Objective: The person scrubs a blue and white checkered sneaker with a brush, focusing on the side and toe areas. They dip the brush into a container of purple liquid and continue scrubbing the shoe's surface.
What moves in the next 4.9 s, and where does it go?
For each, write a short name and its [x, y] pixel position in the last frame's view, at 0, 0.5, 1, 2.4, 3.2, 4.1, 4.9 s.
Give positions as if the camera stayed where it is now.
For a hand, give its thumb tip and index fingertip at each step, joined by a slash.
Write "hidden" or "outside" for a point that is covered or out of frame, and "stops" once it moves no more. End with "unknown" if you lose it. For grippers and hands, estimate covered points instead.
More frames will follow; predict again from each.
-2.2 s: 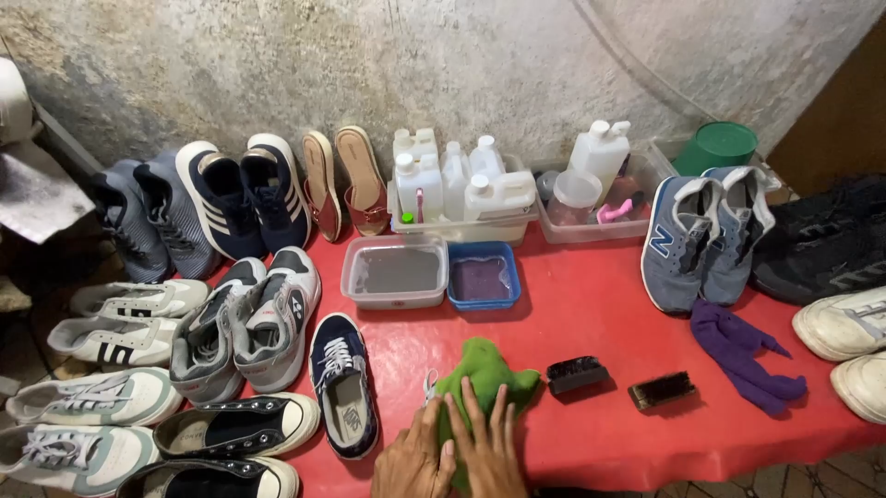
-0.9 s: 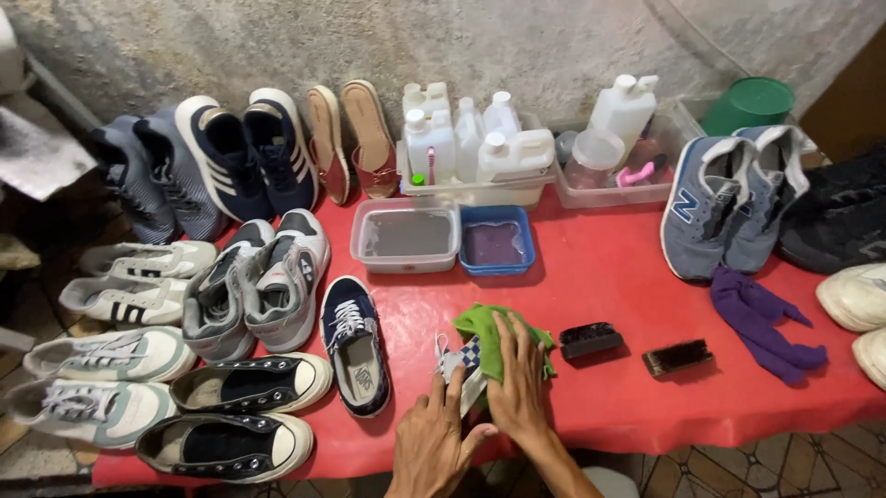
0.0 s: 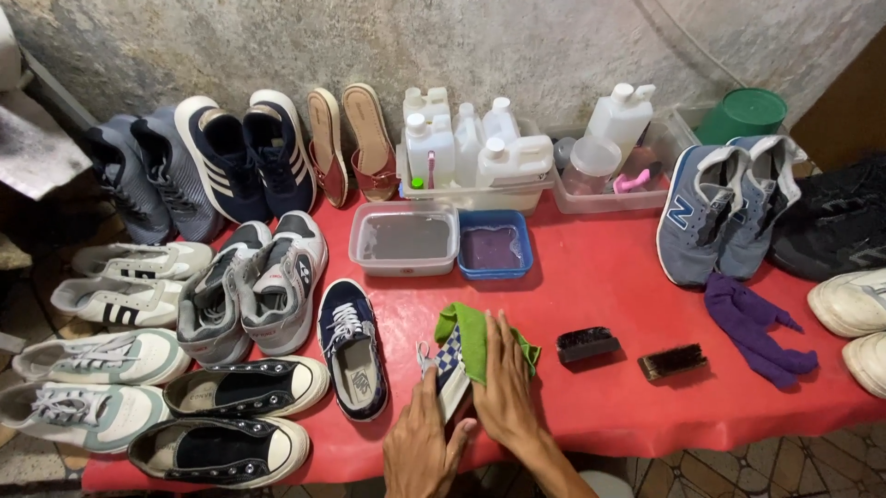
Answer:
blue and white checkered sneaker: [451, 373] [450, 381] [450, 389] [445, 398] [468, 386] [444, 377] [464, 380]
green cloth: [482, 342] [463, 343] [464, 342] [473, 360] [495, 335] [537, 372] [610, 269]
left hand: [476, 418]/[432, 365] [466, 414]/[421, 359] [491, 435]/[437, 371] [482, 467]/[435, 387] [464, 440]/[435, 378] [452, 429]/[409, 373] [472, 428]/[425, 383]
right hand: [479, 376]/[490, 315] [448, 421]/[438, 352] [477, 381]/[467, 316] [466, 470]/[465, 360] [506, 337]/[518, 366] [579, 363]/[545, 315] [606, 324]/[606, 300]

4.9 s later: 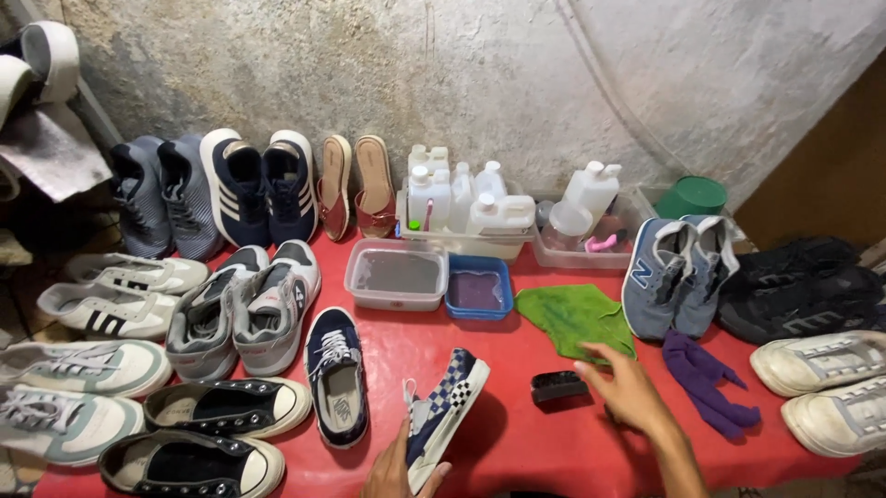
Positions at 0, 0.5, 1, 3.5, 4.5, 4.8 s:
blue and white checkered sneaker: [443, 415] [441, 414] [463, 420] [461, 428] [467, 408] [465, 413]
black brush: [558, 387] [557, 387] [543, 386] [517, 288] stops
brown wooden brush: [637, 407] [637, 407] [637, 407] [634, 415] [564, 437] [564, 441]
left hand: [447, 464]/[405, 416] [447, 464]/[412, 416] [466, 475]/[428, 412] [421, 431]/[420, 414] [448, 441]/[438, 402] [452, 450]/[427, 406]
right hand: [577, 366]/[578, 345] [553, 386]/[590, 366] [542, 387]/[569, 357] [646, 427]/[666, 384] [558, 457]/[573, 419] [563, 441]/[578, 411]

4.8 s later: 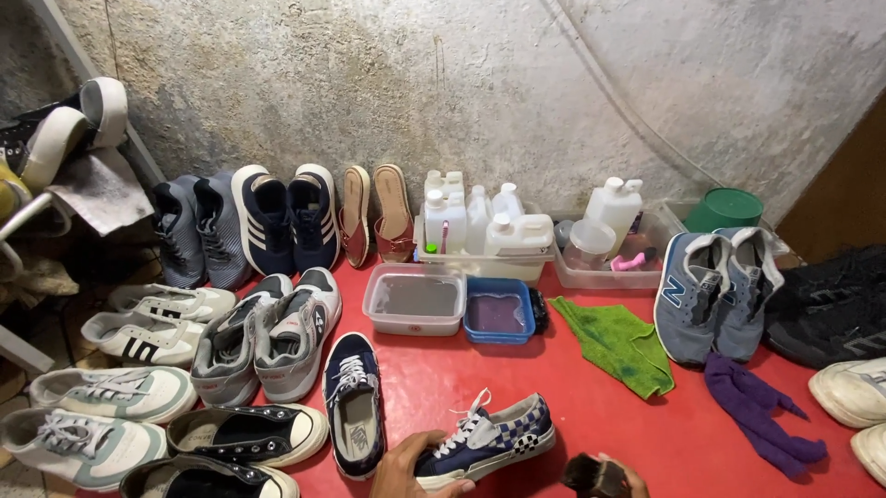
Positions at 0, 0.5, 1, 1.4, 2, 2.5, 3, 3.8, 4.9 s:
blue and white checkered sneaker: [485, 443] [486, 435] [500, 437] [507, 434] [489, 432] [485, 441] [485, 439] [484, 436] [495, 438]
brown wooden brush: [597, 477] [550, 349] [494, 299] [490, 293] [496, 303] [538, 397] [533, 409] [526, 430] [545, 426]
left hand: [471, 484]/[446, 436] [474, 476]/[451, 438] [454, 459]/[459, 445] [455, 456]/[462, 443] [476, 462]/[455, 440] [473, 474]/[451, 445] [474, 477]/[452, 441] [486, 477]/[462, 426] [501, 459]/[490, 417]
right hand: [595, 477]/[611, 443] [552, 370]/[560, 336] [497, 311]/[497, 288] [494, 304]/[496, 284] [511, 319]/[506, 293] [559, 411]/[538, 379] [539, 430]/[533, 393] [506, 455]/[518, 416] [526, 448]/[539, 417]

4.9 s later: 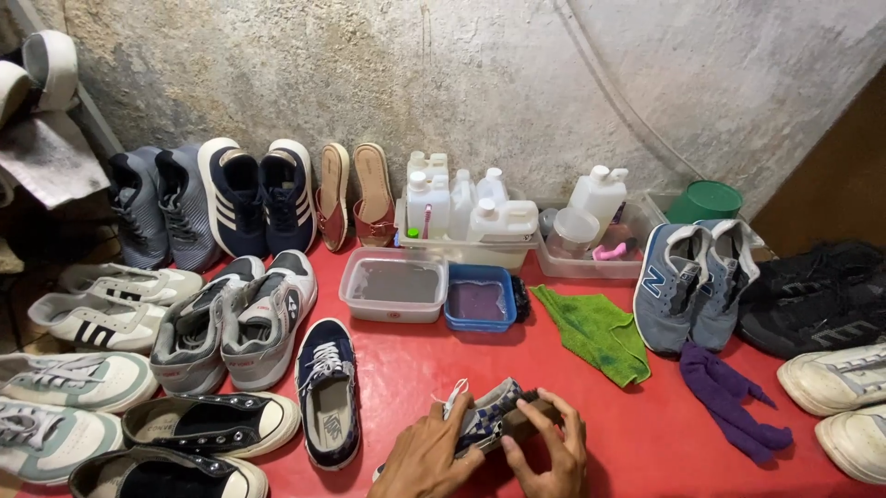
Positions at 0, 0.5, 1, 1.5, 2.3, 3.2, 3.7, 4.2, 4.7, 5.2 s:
blue and white checkered sneaker: [475, 426] [480, 425] [461, 422] [457, 424] [452, 422] [450, 420] [444, 426] [438, 429] stops
brown wooden brush: [526, 415] [536, 409] [523, 406] [508, 409] [497, 415] [503, 407] [483, 420] [483, 415] [489, 409] [489, 406]
left hand: [481, 448]/[470, 405] [480, 444]/[472, 390] [466, 445]/[456, 404] [463, 447]/[454, 402] [462, 447]/[451, 407] [462, 441]/[449, 405] [441, 412]/[451, 388] [442, 408]/[449, 406] stops
right hand: [506, 437]/[520, 405] [513, 423]/[529, 393] [499, 427]/[522, 394] [494, 430]/[507, 401] [480, 437]/[487, 403] [485, 423]/[494, 392] [462, 445]/[471, 408] [455, 447]/[466, 408] [466, 428]/[478, 396] [466, 425]/[478, 393]

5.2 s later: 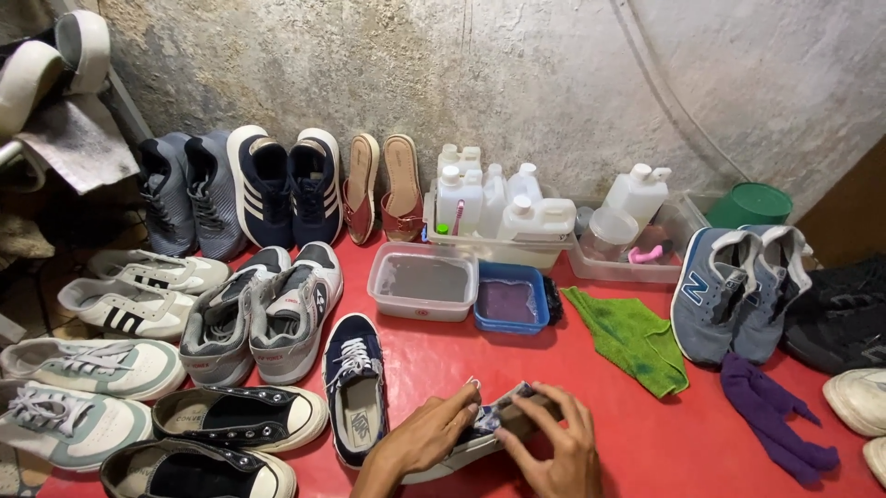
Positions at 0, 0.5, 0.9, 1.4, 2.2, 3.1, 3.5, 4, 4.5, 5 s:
brown wooden brush: [525, 412] [505, 424] [518, 420] [528, 415] [508, 428] [547, 411] [530, 427] [537, 422] [553, 410] [543, 421]
left hand: [477, 406]/[476, 412] [474, 408]/[474, 416] [476, 412]/[475, 421] [474, 413]/[473, 423] [477, 410]/[474, 423] [476, 413]/[477, 421] [475, 419]/[479, 426] stops
right hand: [500, 431]/[513, 399] [483, 453]/[492, 412] [492, 445]/[504, 408] [503, 433]/[515, 400] [486, 458]/[493, 416] [520, 427]/[544, 389] [507, 454]/[523, 413] [523, 441]/[536, 405] [537, 416]/[548, 389] [523, 432]/[527, 396]

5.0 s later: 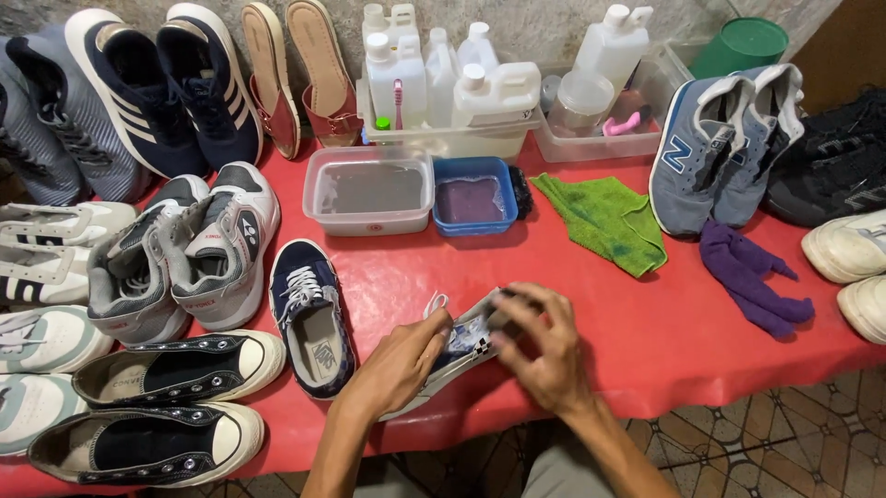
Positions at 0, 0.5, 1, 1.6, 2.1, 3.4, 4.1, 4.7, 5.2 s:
brown wooden brush: [515, 322] [515, 330] [522, 332] [525, 322] [523, 330] [524, 311] [511, 323] [498, 329] [486, 335]
right hand: [495, 336]/[496, 299] [494, 360]/[500, 321] [499, 358]/[505, 323] [505, 340]/[505, 316] [501, 352]/[501, 325] [502, 327]/[503, 302] [485, 339]/[489, 313] [472, 347]/[476, 320] [465, 363]/[466, 330]

